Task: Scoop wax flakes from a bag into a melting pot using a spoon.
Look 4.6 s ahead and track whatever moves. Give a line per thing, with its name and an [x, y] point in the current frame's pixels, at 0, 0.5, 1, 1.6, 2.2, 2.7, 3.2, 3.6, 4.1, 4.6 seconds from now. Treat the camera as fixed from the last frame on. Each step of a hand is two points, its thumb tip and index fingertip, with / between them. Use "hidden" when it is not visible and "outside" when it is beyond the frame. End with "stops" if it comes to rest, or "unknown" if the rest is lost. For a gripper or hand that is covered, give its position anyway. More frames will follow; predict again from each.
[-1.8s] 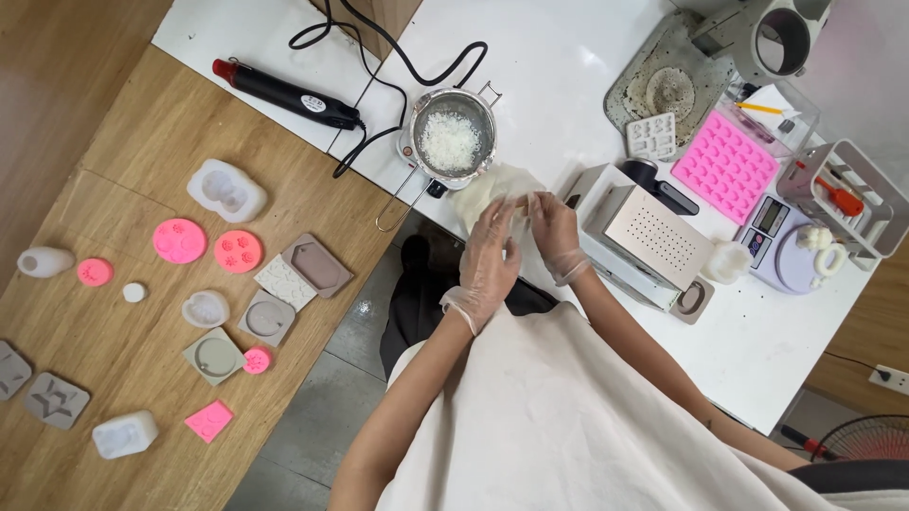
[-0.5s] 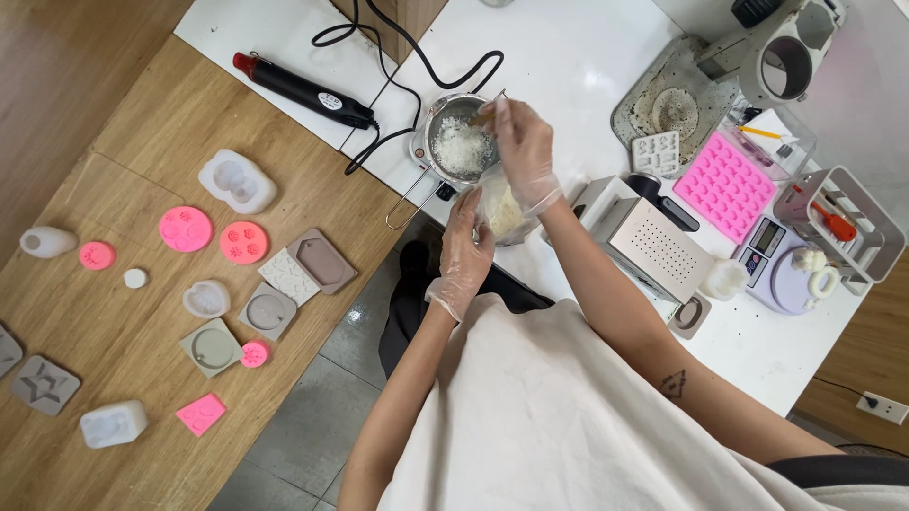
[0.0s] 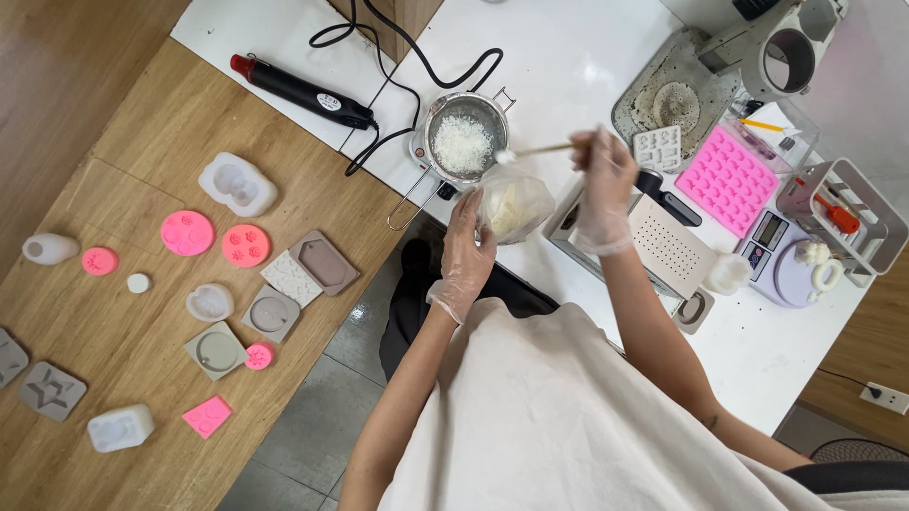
small spoon with yellow handle: [547, 149] [525, 211] [537, 198] [496, 109] [559, 166] [530, 140] [543, 194] [511, 207] [535, 194] [505, 98]
clear plastic bag of wax flakes: [511, 206] [504, 204] [512, 201] [508, 204] [516, 203] [515, 202] [514, 205] [494, 199] [509, 199] [507, 196]
left hand: [485, 228]/[482, 184] [515, 236]/[512, 199] [487, 226]/[483, 182] [482, 231]/[478, 187] [489, 231]/[485, 187] [491, 231]/[490, 187] [490, 235]/[490, 191] [497, 239]/[500, 196] [480, 225]/[478, 183] [479, 217]/[472, 177]
right hand: [604, 128]/[577, 139] [540, 198]/[534, 212] [573, 167]/[555, 182] [521, 95]/[507, 103] [613, 147]/[585, 159] [580, 120]/[553, 129] [560, 181]/[551, 193] [532, 186]/[519, 199] [569, 159]/[550, 176] [548, 68]/[523, 83]

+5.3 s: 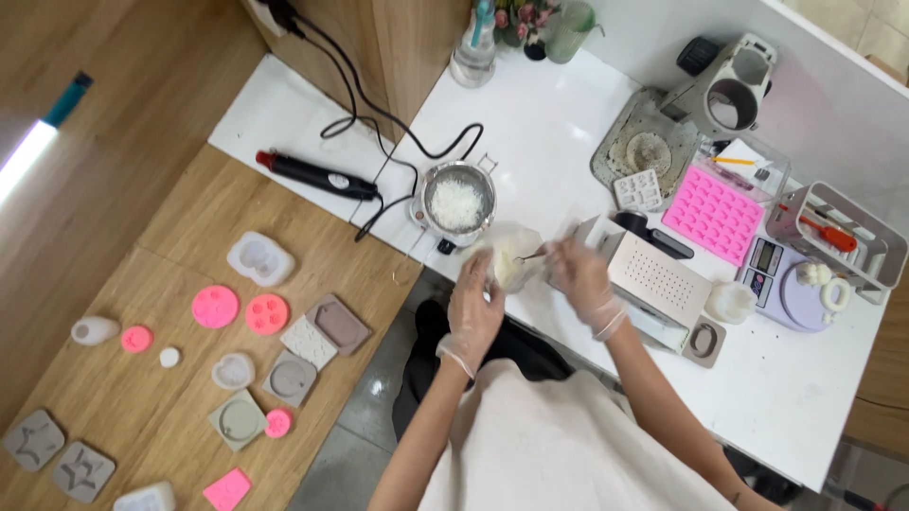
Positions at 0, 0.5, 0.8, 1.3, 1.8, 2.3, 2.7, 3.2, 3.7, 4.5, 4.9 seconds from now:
small spoon with yellow handle: [534, 255] [518, 264] [537, 265] [521, 224] [515, 224] [514, 279] [521, 279] [531, 248] [491, 223] [513, 286] [526, 284]
clear plastic bag of wax flakes: [510, 258] [503, 257] [513, 266] [511, 273] [507, 277] [494, 274] [505, 282] stops
left hand: [494, 283]/[490, 250] [501, 291]/[502, 252] [486, 291]/[485, 253] [483, 288]/[477, 255] [480, 295]/[474, 260] [505, 316]/[507, 274] [484, 304]/[488, 266] [473, 299]/[473, 261] [482, 299]/[480, 260] [504, 320]/[510, 278] [486, 310]/[489, 269]
right hand: [552, 256]/[552, 257] [540, 245]/[524, 257] [565, 240]/[548, 253] [566, 194]/[543, 209] [542, 208]/[526, 220] [525, 268]/[523, 284] [543, 253]/[530, 267] [562, 214]/[546, 231] [492, 220]/[495, 222] [527, 271]/[524, 287] [551, 259]/[537, 274]

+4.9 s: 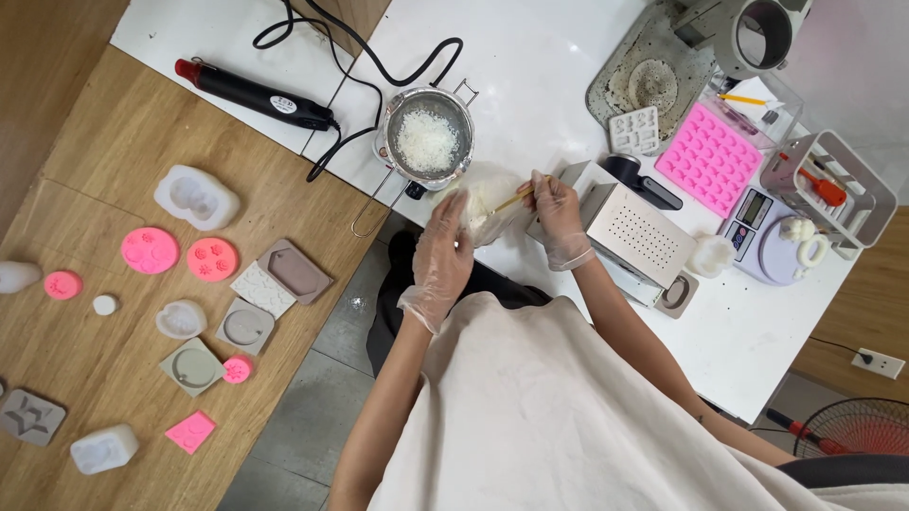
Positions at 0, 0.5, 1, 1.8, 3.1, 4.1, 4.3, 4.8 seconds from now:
small spoon with yellow handle: [508, 202] [522, 162] [465, 135] [504, 200] [518, 125] [494, 195] [491, 195] [505, 195]
left hand: [465, 232]/[468, 186] [457, 219]/[457, 178] [463, 225]/[463, 181] [500, 242]/[499, 194] [453, 229]/[449, 185] [479, 233]/[477, 189] [478, 236]/[479, 189] [464, 230]/[463, 184]
right hand: [536, 174]/[520, 190] [565, 124]/[541, 146] [473, 136]/[472, 138] [522, 193]/[516, 202] [557, 91]/[545, 107] [510, 190]/[507, 201] [506, 179]/[494, 187] [534, 163]/[518, 181]

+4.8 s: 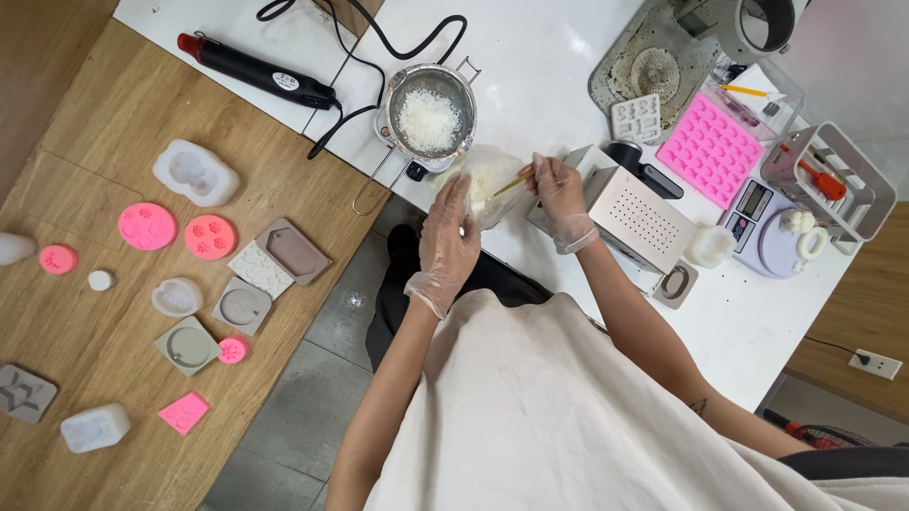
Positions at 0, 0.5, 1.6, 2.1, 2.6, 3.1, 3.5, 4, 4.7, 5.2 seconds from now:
small spoon with yellow handle: [508, 186] [524, 148] [460, 110] [465, 114] [463, 122] [458, 126] [459, 127] [453, 124] [467, 127] [465, 116]
left hand: [469, 219]/[469, 172] [463, 214]/[462, 169] [403, 199]/[398, 159] [401, 201]/[401, 164] [397, 200]/[399, 159] [394, 199]/[395, 161] stops
right hand: [539, 155]/[522, 173] [571, 107]/[548, 131] [472, 117]/[466, 113] [473, 116]/[469, 112] [476, 124]/[466, 115] [475, 129]/[464, 123] [472, 130]/[468, 125] [467, 129]/[459, 124] [479, 124]/[476, 125] [477, 119]/[474, 120]

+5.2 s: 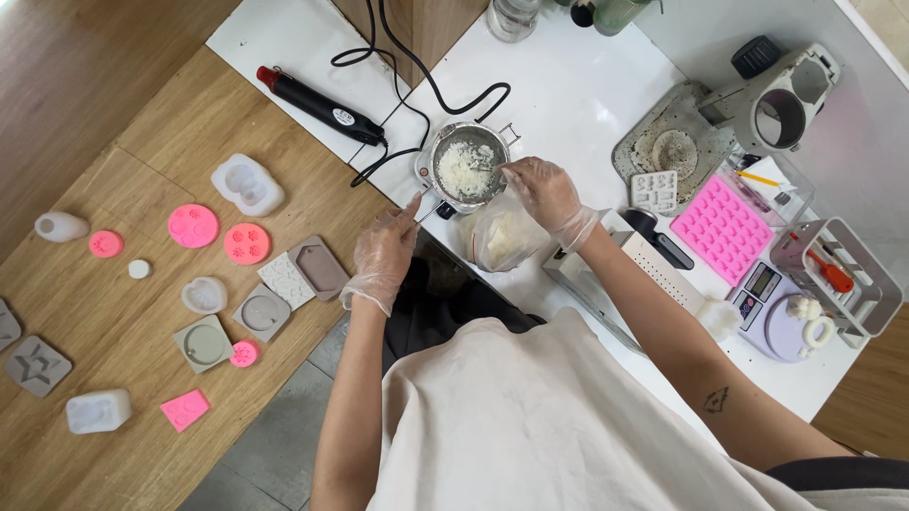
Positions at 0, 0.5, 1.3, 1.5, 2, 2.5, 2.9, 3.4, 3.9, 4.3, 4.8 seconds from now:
small spoon with yellow handle: [494, 169] [498, 165] [463, 172] [477, 177] [481, 193] [475, 171] [493, 168] [482, 188] [472, 192] [474, 176] [484, 158]
right hand: [505, 173]/[502, 173] [509, 164]/[504, 158] [482, 183]/[472, 180] [495, 186]/[481, 184] [491, 199]/[482, 193] [491, 174]/[488, 174] [510, 172]/[503, 168] [491, 186]/[486, 184] [482, 192]/[476, 190] [484, 179]/[477, 173] [494, 163]/[490, 158]

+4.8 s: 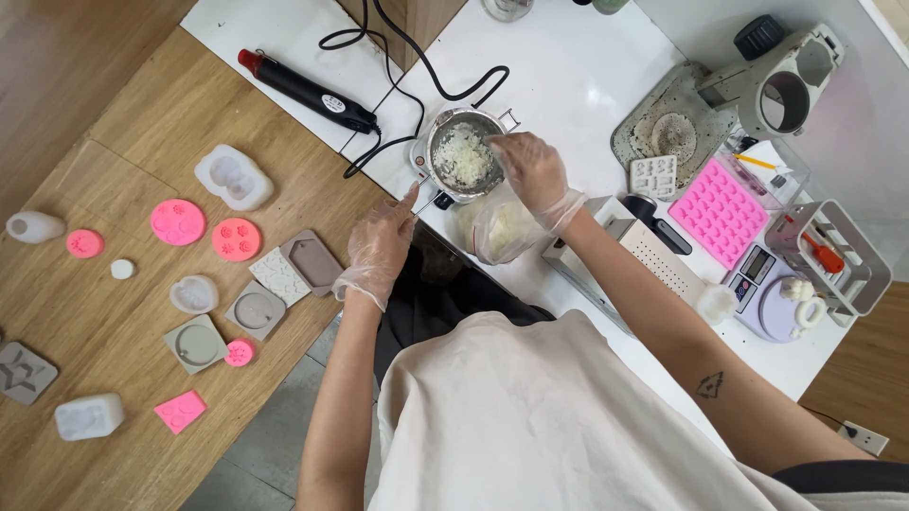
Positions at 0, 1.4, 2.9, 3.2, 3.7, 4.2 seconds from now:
small spoon with yellow handle: [483, 142] [499, 168] [490, 161] [484, 158] [482, 150] [480, 145]
right hand: [493, 147]/[489, 142] [511, 168]/[508, 167] [496, 157]/[493, 155] [495, 160]/[491, 162] [490, 151]/[486, 147] [488, 147]/[484, 140]

